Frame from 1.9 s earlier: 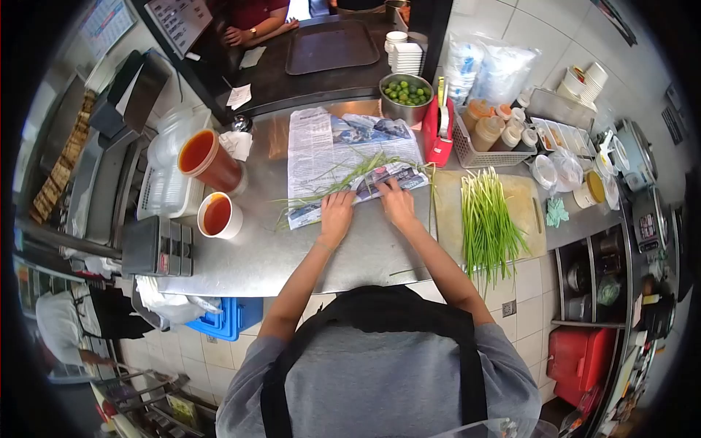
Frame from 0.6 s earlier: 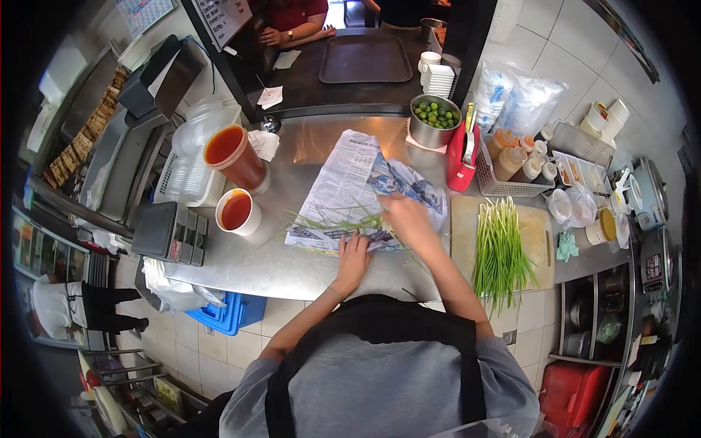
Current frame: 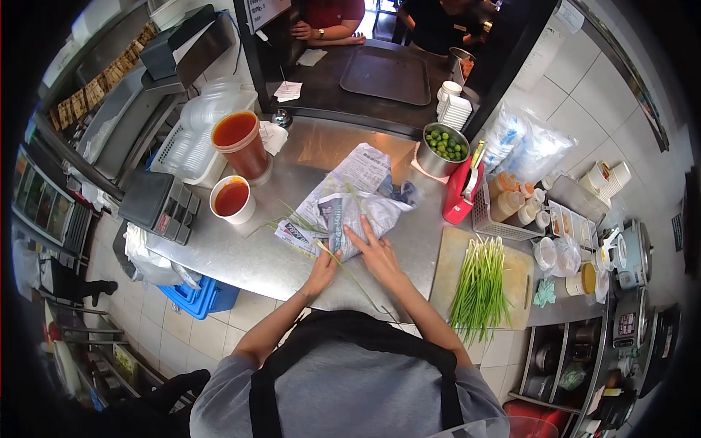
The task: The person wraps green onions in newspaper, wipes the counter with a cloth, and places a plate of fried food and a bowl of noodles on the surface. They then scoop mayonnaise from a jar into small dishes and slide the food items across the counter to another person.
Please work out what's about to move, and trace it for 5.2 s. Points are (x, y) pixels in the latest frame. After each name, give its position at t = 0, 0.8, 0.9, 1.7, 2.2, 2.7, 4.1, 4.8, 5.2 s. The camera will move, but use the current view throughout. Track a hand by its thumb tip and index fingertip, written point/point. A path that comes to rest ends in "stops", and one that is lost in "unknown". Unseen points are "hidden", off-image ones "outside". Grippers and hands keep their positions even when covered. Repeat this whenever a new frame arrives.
newspaper with green onion trimmings: (348, 206) (340, 208) (341, 208) (349, 209) (350, 207) (350, 205) (337, 212) (327, 224) (311, 264)
crumpled white tissue: hidden hidden hidden hidden (379, 260) (361, 251) (386, 266) (423, 205) (376, 118)
left hand: (340, 251)/(336, 240) (369, 291)/(387, 287) (369, 288)/(380, 286) (340, 227)/(346, 226) (352, 258)/(352, 228) (342, 236)/(341, 226) (333, 236)/(332, 224) (299, 253)/(308, 249) (283, 291)/(290, 282)
right hand: (366, 255)/(349, 230) (365, 247)/(346, 226) (364, 250)/(347, 227) (354, 257)/(353, 237) (360, 247)/(362, 235) (354, 236)/(359, 222) (379, 253)/(380, 252) (427, 206)/(432, 194) (378, 122)/(375, 119)

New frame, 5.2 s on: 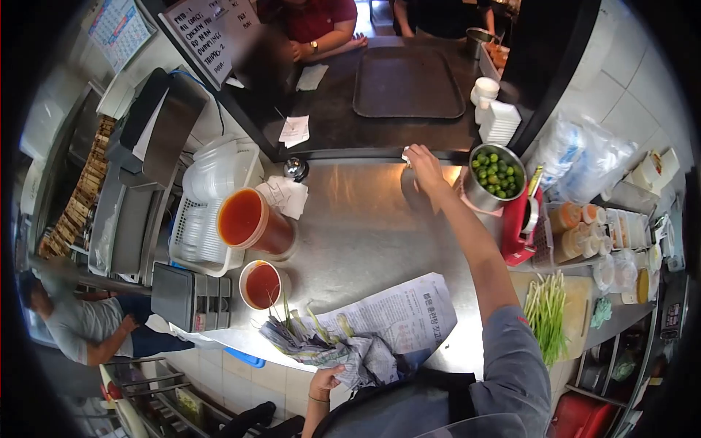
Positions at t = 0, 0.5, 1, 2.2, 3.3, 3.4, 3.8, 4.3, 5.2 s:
newspaper with green onion trimmings: (361, 334) (373, 336) (367, 343) (376, 336) (381, 333) (382, 336) (377, 339) (368, 379) (392, 378)
crumpled white tissue: (407, 154) (409, 235) (363, 161) (355, 172) (454, 204) (453, 211) (472, 258) (473, 271) (478, 321)
left hand: (338, 368)/(343, 356) (353, 359)/(356, 350) (357, 364)/(356, 359) (358, 358)/(362, 358) (354, 360)/(360, 343) (354, 361)/(362, 344) (345, 367)/(356, 350) (340, 409)/(347, 391) (376, 395)/(381, 386)
right hand: (411, 159)/(407, 155) (416, 235)/(409, 235) (369, 170)/(362, 166) (360, 178)/(349, 172) (462, 219)/(449, 206) (456, 226)/(447, 211) (464, 274)/(457, 261) (477, 283)/(470, 277) (476, 330)/(473, 322)

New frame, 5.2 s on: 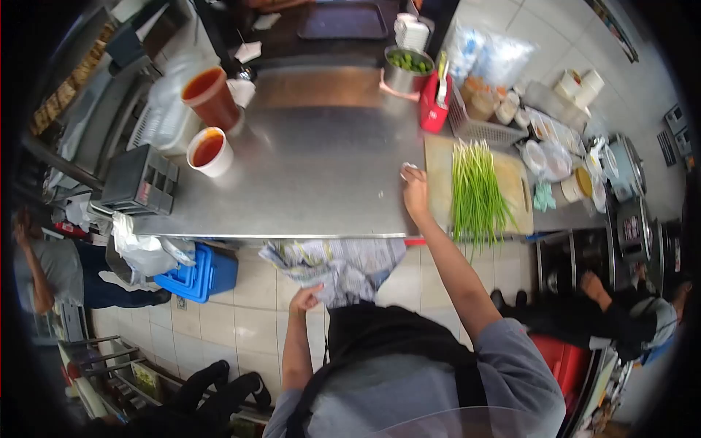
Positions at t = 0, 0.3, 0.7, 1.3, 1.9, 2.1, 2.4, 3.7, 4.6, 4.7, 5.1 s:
newspaper with green onion trimmings: (334, 266) (346, 264) (345, 263) (346, 262) (335, 268) (337, 265) (332, 267) (311, 265) (283, 269) (277, 268) (265, 265)
crumpled white tissue: (407, 170) (363, 217) (399, 126) (386, 189) (341, 218) (365, 155) (342, 233) (305, 140) (251, 224) (220, 209) (212, 224)
left hand: (320, 287)/(324, 279) (331, 277)/(336, 269) (329, 278)/(334, 271) (332, 276)/(335, 267) (326, 285)/(330, 275) (324, 285)/(328, 276) (325, 284)/(330, 277) (302, 286)/(308, 277) (286, 288)/(290, 277) (277, 286)/(280, 275) (269, 284)/(271, 272)
right hand: (407, 180)/(403, 170) (368, 231)/(357, 223) (399, 132)/(393, 126) (395, 201)/(385, 193) (353, 225)/(340, 219) (365, 166)/(357, 159) (350, 245)/(338, 236) (307, 148)/(298, 142) (268, 225)/(249, 224) (234, 208)/(219, 208) (220, 225)/(212, 228)

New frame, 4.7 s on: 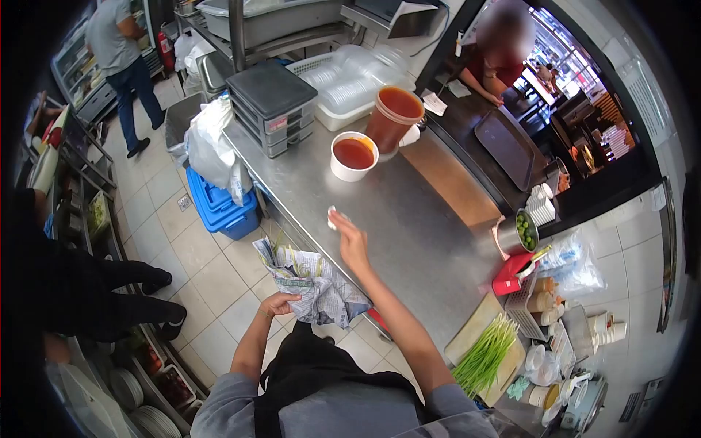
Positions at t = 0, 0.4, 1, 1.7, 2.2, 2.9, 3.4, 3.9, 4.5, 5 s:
newspaper with green onion trimmings: (311, 285) (303, 273) (306, 310) (345, 306) (394, 279) (392, 232) (409, 231) (412, 243) stops
crumpled white tissue: (332, 217) (307, 213) (327, 301) (354, 333) (405, 276) hidden hidden hidden hidden hidden
left hand: (299, 297)/(306, 291) (294, 290)/(301, 281) (287, 325)/(293, 315) (312, 335)/(324, 312) (367, 299)/(377, 289) (386, 276)/(385, 263) (399, 255)/(404, 243) (403, 261)/(406, 248) stops
right hand: (343, 228)/(332, 216) (312, 221)/(304, 216) (337, 308)/(332, 300) (365, 349)/(363, 331) (435, 300)/(434, 286) (366, 283)/(405, 245) (426, 255)/(442, 239) (466, 252)/(467, 249) stops

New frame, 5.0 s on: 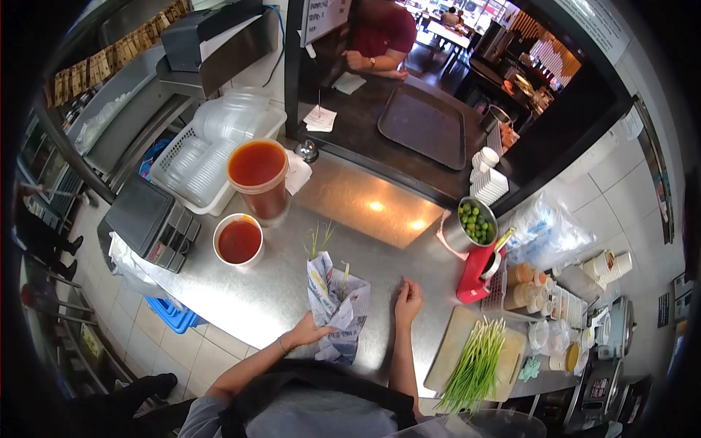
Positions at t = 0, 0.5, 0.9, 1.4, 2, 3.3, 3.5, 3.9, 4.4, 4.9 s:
newspaper with green onion trimmings: (337, 307) (338, 307) (337, 305) (337, 304) (353, 338) (261, 433) (231, 435) (210, 415) (196, 387) (203, 345)
left hand: (335, 329)/(336, 312) (337, 330)/(339, 315) (338, 326)/(341, 313) (340, 327)/(339, 314) (355, 360)/(357, 341) (270, 435)/(258, 419) outside/(233, 421) (222, 423)/(216, 409) (212, 418)/(201, 389) (213, 352)/(210, 337)
right hand: (407, 286)/(405, 281) (408, 284)/(406, 281) (408, 284)/(407, 281) (409, 296)/(423, 284) (375, 397)/(372, 379) outside/(273, 419) outside/(238, 425) outside/(216, 412) (218, 409)/(213, 377) (225, 350)/(217, 335)

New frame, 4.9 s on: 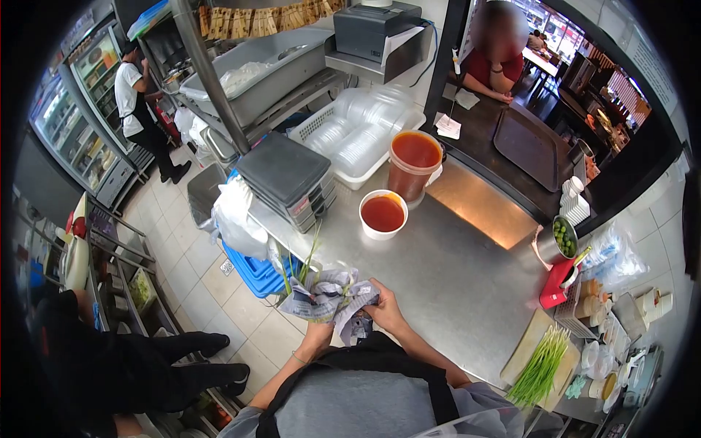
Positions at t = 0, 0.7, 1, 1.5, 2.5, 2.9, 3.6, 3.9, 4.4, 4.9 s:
newspaper with green onion trimmings: (332, 300) (317, 239) (273, 226) (148, 202) (191, 187) hidden hidden hidden hidden hidden
left hand: (339, 309)/(338, 294) (316, 280)/(309, 259) (273, 256)/(280, 245) (160, 218)/(156, 212) (211, 223)/(207, 225) (284, 268)/(291, 270) (484, 319)/(488, 326) (524, 339)/(523, 349) (482, 367)/(507, 349) (532, 404)/(554, 396)
right hand: (357, 306)/(356, 291) (342, 265)/(348, 241) (301, 260)/(312, 225) (281, 216)/(277, 212) (273, 208)/(269, 206) (272, 216)/(270, 206) (555, 335)/(563, 325) (480, 369)/(493, 351) (605, 403)/(616, 364) (575, 387)/(580, 386)

